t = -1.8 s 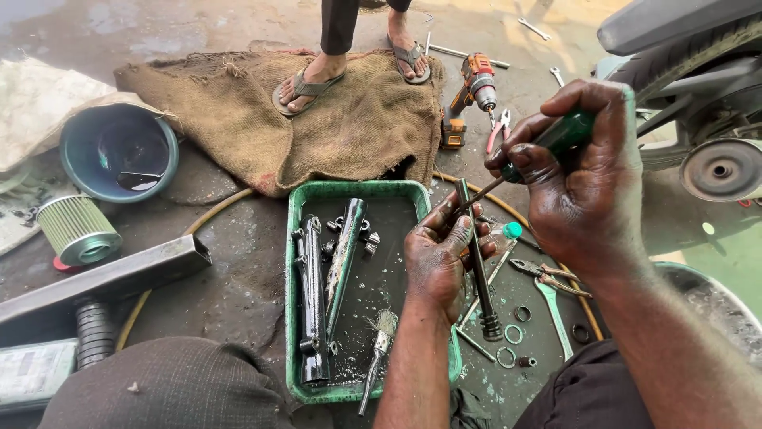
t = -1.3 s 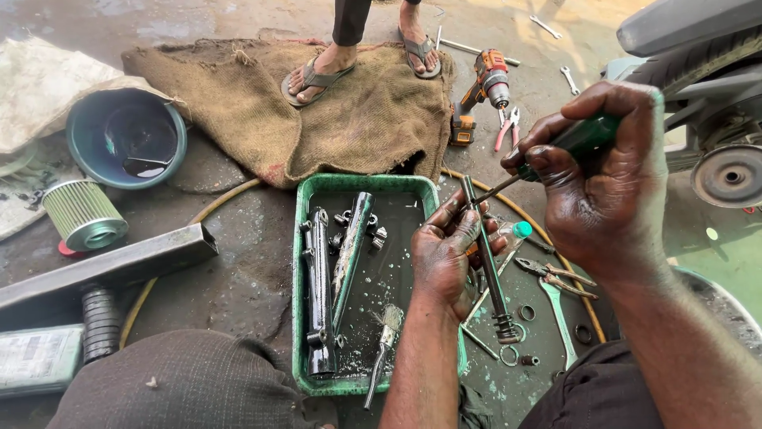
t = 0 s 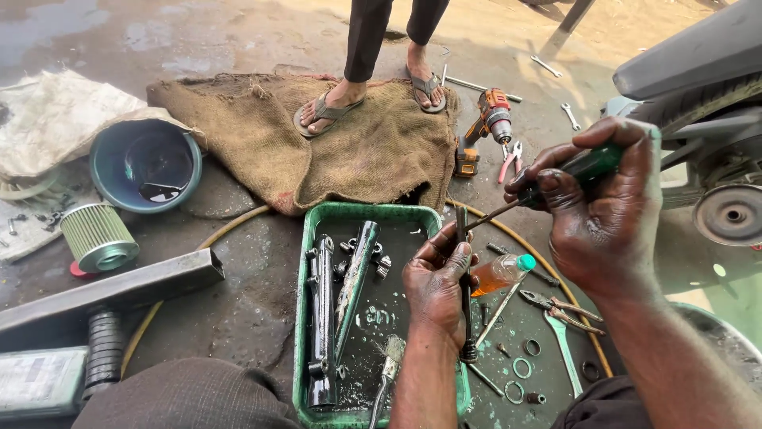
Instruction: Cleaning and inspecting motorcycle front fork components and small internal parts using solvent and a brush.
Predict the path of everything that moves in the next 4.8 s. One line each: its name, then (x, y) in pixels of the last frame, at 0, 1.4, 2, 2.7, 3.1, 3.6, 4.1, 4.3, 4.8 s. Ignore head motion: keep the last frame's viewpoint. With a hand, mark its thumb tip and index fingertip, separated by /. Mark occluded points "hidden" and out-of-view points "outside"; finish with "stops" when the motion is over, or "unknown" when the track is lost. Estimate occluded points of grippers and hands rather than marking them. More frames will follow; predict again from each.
green-handled screwdriver: (542, 188) (547, 224) hidden hidden hidden (484, 334) stops
fork damper rod with small spring: (464, 282) (395, 279) (389, 324) (397, 306) (401, 305) (396, 309) (396, 321) stops
black-handled cleaning brush: (387, 379) (387, 379) (387, 379) (466, 310) (480, 309) (447, 324) (463, 329) (459, 320) (428, 339)
left hand: (469, 247)/(460, 226) (416, 281)/(409, 271) (392, 325)/(391, 319) (386, 310)/(397, 311) (399, 306)/(409, 301) (394, 302)/(406, 298) (379, 309)/(402, 304) (389, 305)/(397, 301) (388, 307)/(399, 303)
right hand: (540, 172)/(579, 153) (524, 228)/(537, 198) (476, 357)/(471, 340) (436, 324)/(430, 310) (441, 321)/(431, 312) (427, 324)/(425, 311) (425, 338)/(420, 329) (427, 321)/(422, 313) (421, 333)/(420, 322)

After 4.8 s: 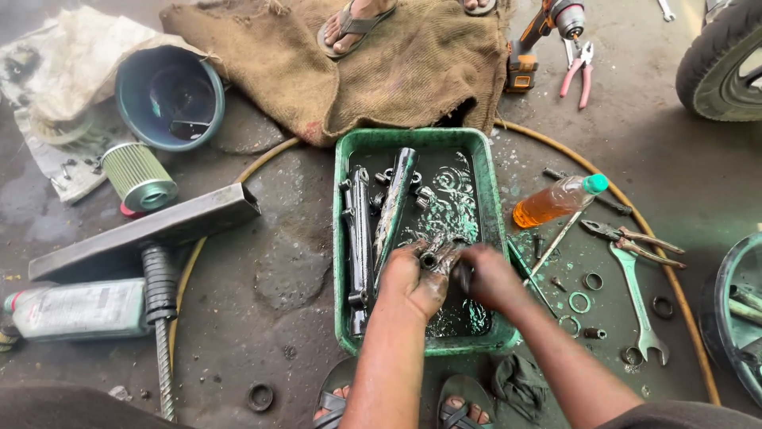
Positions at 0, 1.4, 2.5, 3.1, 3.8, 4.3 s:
fork damper rod with small spring: (427, 256) (435, 237) (452, 233) (448, 239) (434, 250) (417, 242)
black-handled cleaning brush: (464, 272) (510, 235) (513, 240) (547, 222) (500, 225) (478, 255)
left hand: (422, 241)/(434, 236) (432, 251)/(438, 257) (457, 248)/(451, 247) (451, 248)/(455, 246) (435, 266)/(441, 246) (423, 251)/(422, 252)
right hand: (459, 269)/(457, 257) (482, 239)/(479, 226) (487, 247)/(486, 236) (491, 239)/(490, 222) (450, 251)/(446, 234) (459, 261)/(457, 252)

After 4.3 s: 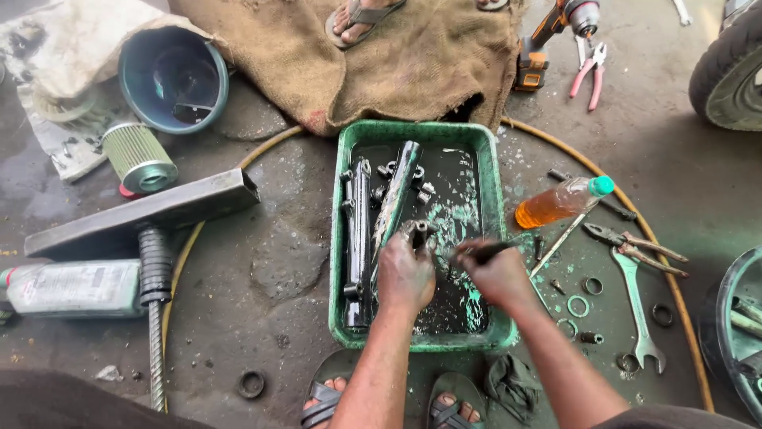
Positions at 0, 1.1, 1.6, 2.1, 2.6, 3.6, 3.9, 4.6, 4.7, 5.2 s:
fork damper rod with small spring: (418, 238) (431, 255) (412, 225) (426, 237) (428, 247) (424, 237) (415, 234) (422, 234) (417, 232) (398, 230)
black-handled cleaning brush: (480, 254) (478, 227) (490, 233) (518, 216) (492, 220) (496, 220) (502, 221) (479, 247) (509, 234) (485, 229)
left hand: (424, 247)/(422, 249) (421, 244)/(416, 240) (417, 245)/(417, 227) (420, 251)/(440, 220) (417, 267)/(428, 242) (434, 253)/(422, 239) (423, 249)/(429, 241) (418, 242)/(440, 215) (418, 235)/(434, 218) (418, 236)/(424, 211)
right hand: (460, 259)/(459, 250) (438, 238)/(439, 223) (470, 238)/(472, 224) (465, 233)/(465, 220) (459, 231)/(458, 220) (452, 226)/(450, 210) (448, 232)/(449, 217) (463, 253)/(459, 242) (470, 235)/(471, 227) (441, 233)/(447, 225)

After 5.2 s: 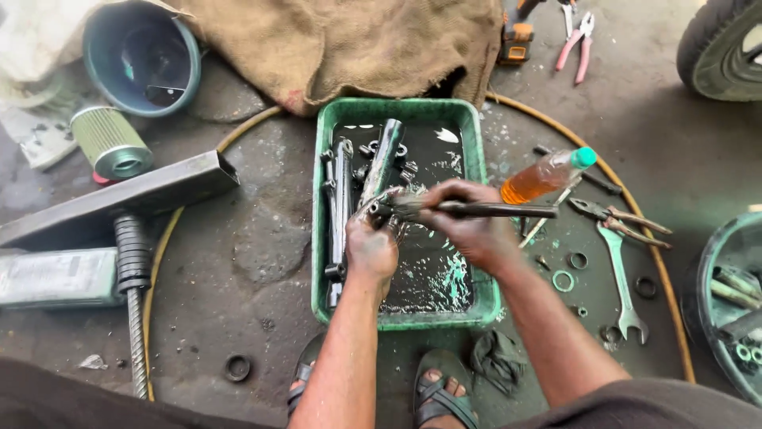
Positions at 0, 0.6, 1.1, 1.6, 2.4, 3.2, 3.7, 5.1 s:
fork damper rod with small spring: (379, 214) (407, 221) (406, 245) (409, 230) (408, 238) (409, 234) (406, 217) (419, 216)
black-handled cleaning brush: (467, 210) (479, 220) (483, 214) (491, 214) (490, 208) (496, 207) (514, 195) (500, 189)
left hand: (399, 219)/(405, 194) (374, 208)/(376, 200) (394, 216)/(408, 212) (404, 217)/(415, 213) (402, 217)/(413, 217) (402, 219)/(421, 213) (398, 216)/(412, 213) (424, 237)/(418, 234)
right hand: (421, 216)/(428, 207) (458, 227)/(460, 207) (462, 223)/(456, 210) (440, 232)/(436, 217) (461, 216)/(457, 208) (470, 207)/(471, 200) (488, 195)/(482, 189) (479, 189)/(472, 181)

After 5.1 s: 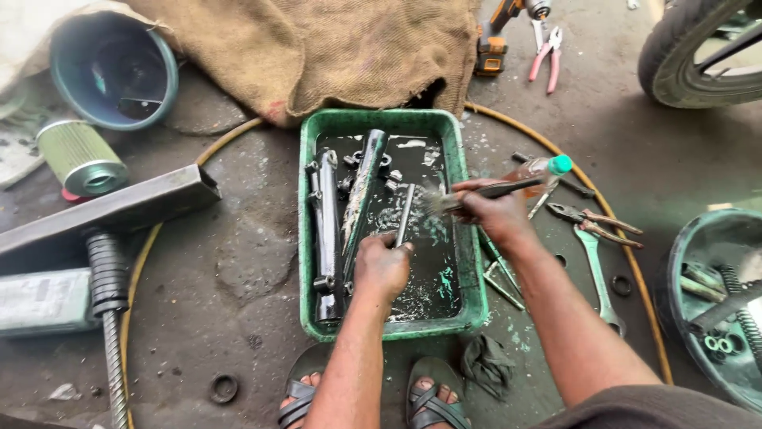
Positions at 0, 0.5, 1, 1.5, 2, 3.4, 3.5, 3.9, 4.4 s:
fork damper rod with small spring: (404, 223) (411, 219) (412, 226) (405, 223) (398, 224) (397, 234) (395, 238) (390, 238) (401, 235)
black-handled cleaning brush: (482, 194) (458, 228) (508, 196) (476, 212) (498, 201) (506, 201) (464, 222) (443, 218) (441, 224)
left hand: (409, 244)/(402, 241) (414, 239)/(393, 232) (415, 249)/(409, 225) (406, 248)/(393, 223) (404, 234)/(398, 224) (399, 249)/(402, 220) (401, 247)/(406, 235) (401, 253)/(402, 240) (413, 241)/(407, 241)
right hand: (461, 195)/(454, 188) (441, 225)/(439, 215) (479, 191)/(470, 184) (465, 211)/(459, 206) (476, 206)/(465, 201) (447, 224)/(453, 213) (411, 246)/(417, 235) (410, 235)/(406, 223) (422, 238)/(416, 228)

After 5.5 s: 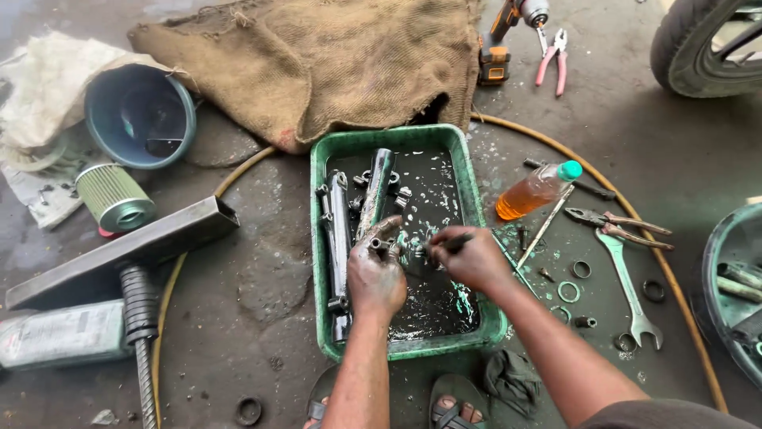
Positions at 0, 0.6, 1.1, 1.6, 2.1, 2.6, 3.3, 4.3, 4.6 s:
fork damper rod with small spring: (380, 248) (371, 248) (373, 236) (412, 265) (405, 253) (406, 258) (403, 256) (381, 240) (390, 235)
black-handled cleaning brush: (445, 247) (435, 243) (448, 247) (509, 235) (487, 235) (456, 251) (465, 235) (474, 226) (441, 227)
left hand: (390, 257)/(396, 233) (353, 230)/(378, 216) (296, 237)/(337, 225) (400, 233)/(408, 234) (395, 233)/(408, 223) (397, 238)/(418, 228) (396, 240)/(410, 233) (368, 238)/(386, 241) (351, 234)/(391, 240)
right hand: (433, 253)/(431, 244) (407, 244)/(405, 233) (437, 246)/(440, 233) (487, 231)/(477, 222) (462, 234)/(453, 223) (439, 254)/(442, 236) (456, 240)/(447, 230) (453, 229)/(450, 219) (429, 228)/(423, 220)

